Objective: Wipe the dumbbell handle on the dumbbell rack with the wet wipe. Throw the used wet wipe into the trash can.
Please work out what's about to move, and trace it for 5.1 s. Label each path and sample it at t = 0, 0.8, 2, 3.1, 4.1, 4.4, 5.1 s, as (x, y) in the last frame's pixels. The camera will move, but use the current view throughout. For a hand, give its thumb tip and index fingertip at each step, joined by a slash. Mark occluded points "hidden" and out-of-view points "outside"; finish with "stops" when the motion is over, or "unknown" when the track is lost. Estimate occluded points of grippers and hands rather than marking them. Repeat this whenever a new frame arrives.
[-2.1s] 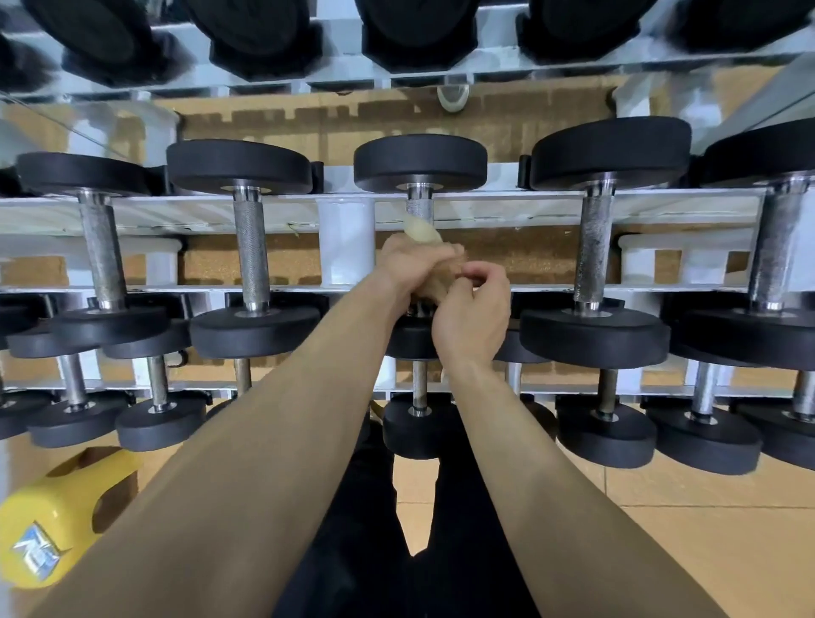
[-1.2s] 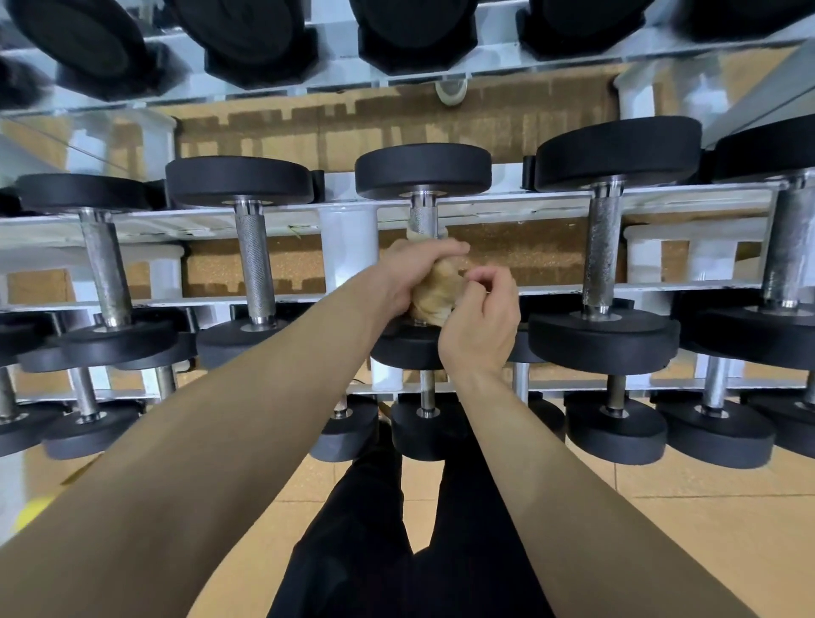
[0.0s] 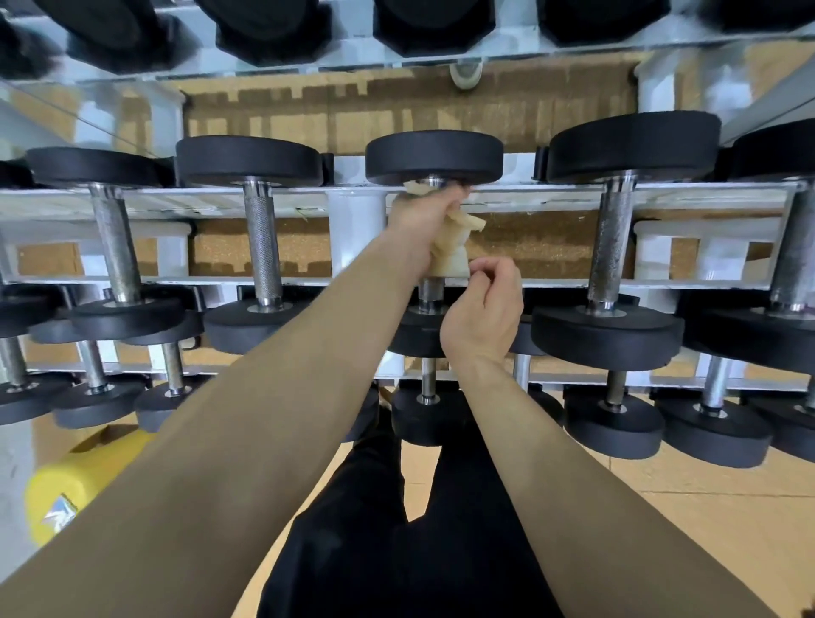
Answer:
yellow-stained wet wipe: (451, 237) (440, 250) (464, 378) outside outside outside outside
left hand: (471, 193)/(460, 205) (470, 188)/(453, 206) (474, 424)/(478, 374) outside outside outside outside
right hand: (484, 278)/(469, 272) (476, 275)/(468, 267) (485, 390)/(465, 387) outside outside outside outside

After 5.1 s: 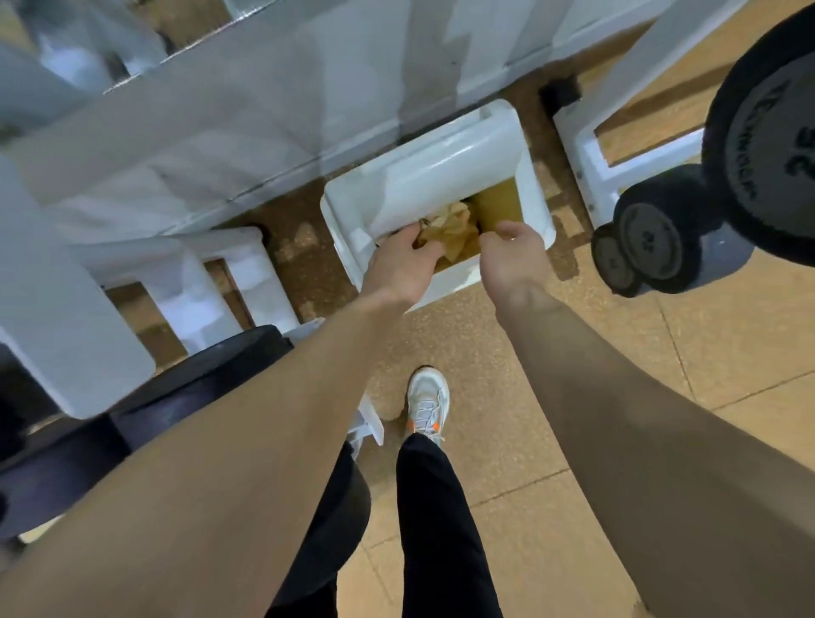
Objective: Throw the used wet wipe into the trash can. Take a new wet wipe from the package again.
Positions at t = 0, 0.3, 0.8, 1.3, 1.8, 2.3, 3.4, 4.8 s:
white trash can swing lid: (439, 178) (434, 204) (434, 204) (434, 204) hidden hidden hidden hidden
left hand: (443, 239)/(443, 227) (406, 266)/(408, 270) (134, 585)/(174, 580) outside unknown
right hand: (483, 234)/(496, 220) (491, 281)/(486, 272) (368, 347)/(391, 324) unknown

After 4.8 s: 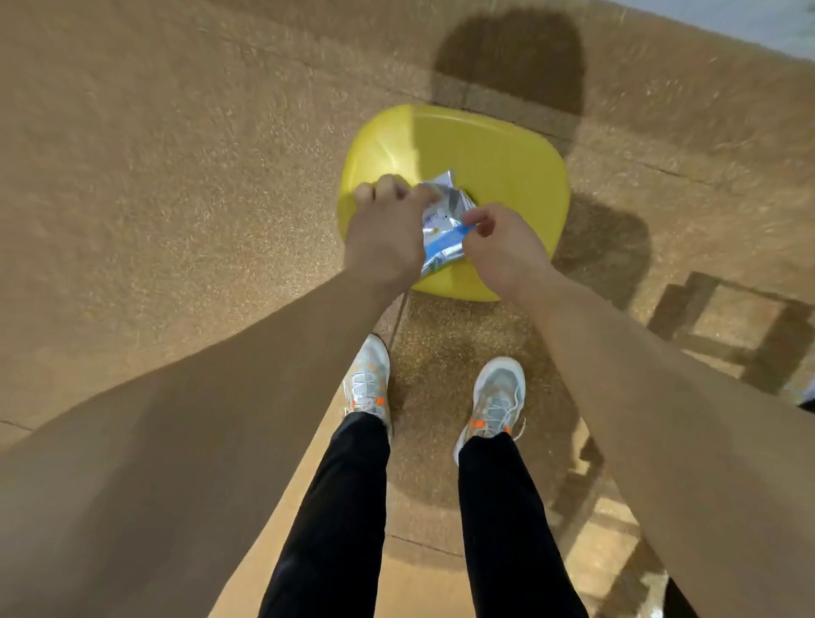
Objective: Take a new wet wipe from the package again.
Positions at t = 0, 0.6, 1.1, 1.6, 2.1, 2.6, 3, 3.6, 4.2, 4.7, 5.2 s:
silver and blue wet wipe package: (441, 224) (434, 231) (411, 234) (411, 234) (412, 233) (413, 233) (407, 234) (417, 234) (426, 229) (420, 230) (417, 228)
white wet wipe: hidden hidden hidden hidden hidden hidden hidden (409, 229) (461, 224) (497, 290) (470, 308)
left hand: (398, 230)/(431, 193) (408, 223)/(421, 218) (373, 265)/(391, 248) (378, 261)/(392, 231) (384, 259)/(393, 234) (390, 259)/(391, 230) (417, 260)/(391, 225) (427, 259)/(402, 225) (430, 260)/(401, 223) (415, 261)/(394, 239) (421, 294)/(423, 241)
right hand: (473, 235)/(462, 223) (468, 241)/(454, 221) (426, 223)/(428, 224) (420, 223)/(429, 227) (433, 229)/(434, 217) (451, 231)/(443, 233) (419, 231)/(429, 229) (425, 238)/(431, 246) (468, 197)/(475, 206) (464, 234)/(463, 249) (446, 258)/(423, 221)

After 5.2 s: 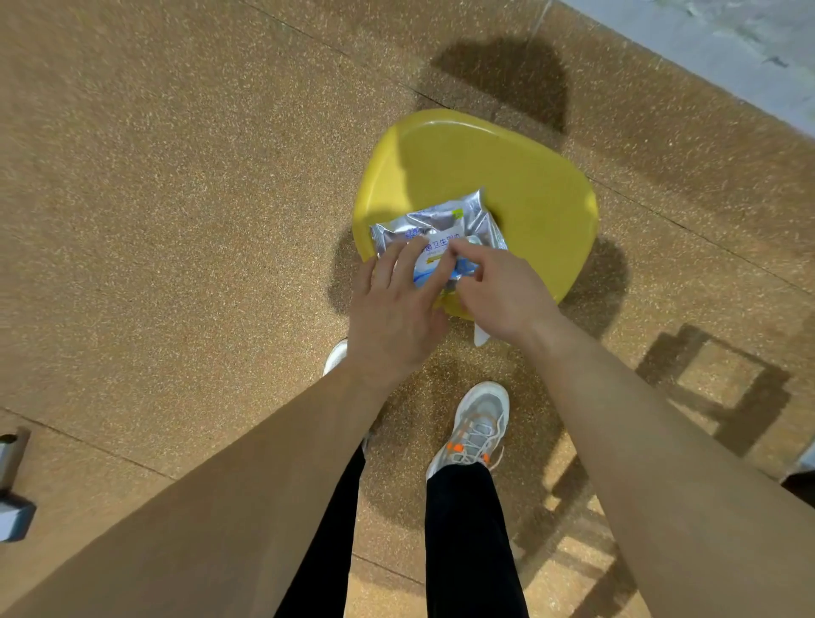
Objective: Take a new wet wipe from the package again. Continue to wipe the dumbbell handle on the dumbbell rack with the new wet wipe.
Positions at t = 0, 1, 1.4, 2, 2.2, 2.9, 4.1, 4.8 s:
white wet wipe: (481, 331) (523, 285) hidden hidden hidden hidden hidden hidden
left hand: (431, 308)/(441, 253) (507, 248)/(501, 230) unknown
right hand: (465, 275)/(446, 233) (514, 217)/(508, 196) unknown

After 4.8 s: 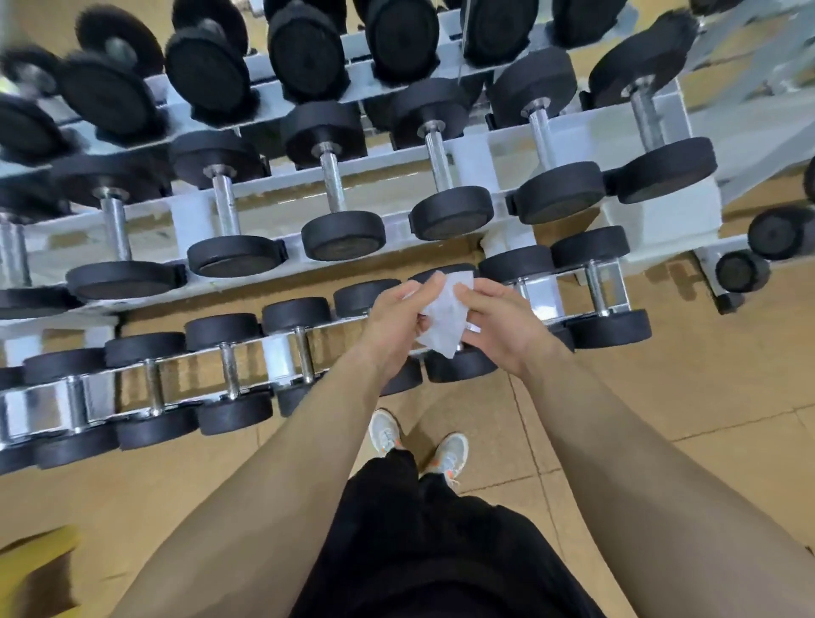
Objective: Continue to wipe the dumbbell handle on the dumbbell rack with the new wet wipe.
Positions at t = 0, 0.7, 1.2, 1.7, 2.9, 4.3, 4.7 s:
white wet wipe: (446, 312) (323, 258) (329, 199) (329, 152) (322, 172) (321, 167) (331, 174)
left hand: (448, 274)/(443, 298) (303, 203)/(297, 242) (291, 176)/(315, 191) (286, 123)/(288, 137) (306, 163)/(293, 159) (294, 159)/(292, 153) (304, 151)/(302, 173)
right hand: (456, 291)/(445, 293) (319, 194)/(320, 234) (348, 192)/(344, 197) (355, 137)/(352, 152) (356, 155)/(356, 154) (349, 173)/(343, 149) (351, 152)/(348, 160)

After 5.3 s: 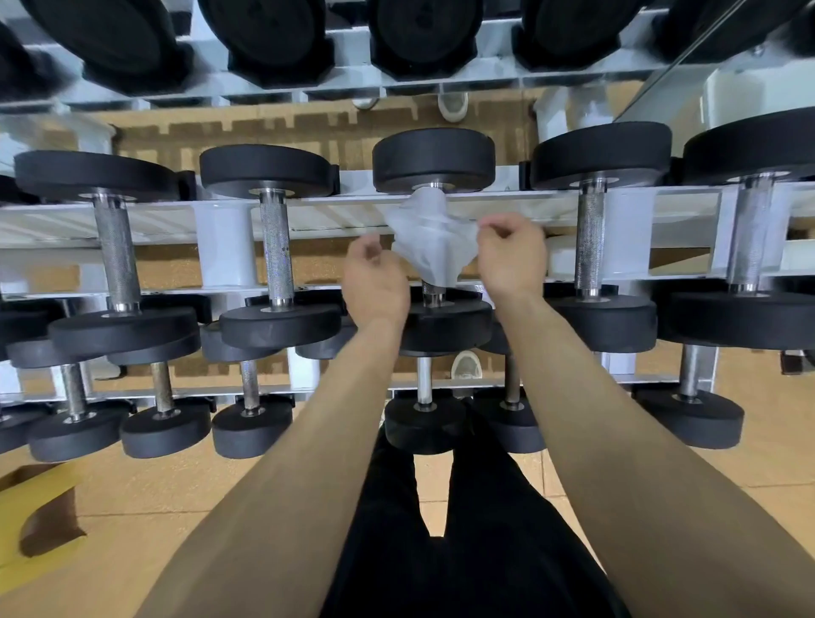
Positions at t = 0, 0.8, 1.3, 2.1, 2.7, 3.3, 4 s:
white wet wipe: (433, 237) (421, 236) (424, 229) (437, 238) (424, 241) (432, 258) (435, 260)
left hand: (384, 253)/(379, 238) (382, 248)/(391, 252) (381, 246)/(387, 250) (421, 214)/(411, 215) (382, 267)/(388, 263) (377, 262)/(389, 264) (399, 254)/(406, 259)
right hand: (483, 233)/(469, 227) (405, 215)/(398, 228) (400, 196)/(410, 200) (475, 212)/(509, 197) (396, 203)/(398, 215) (401, 257)/(421, 257) (405, 266)/(405, 266)

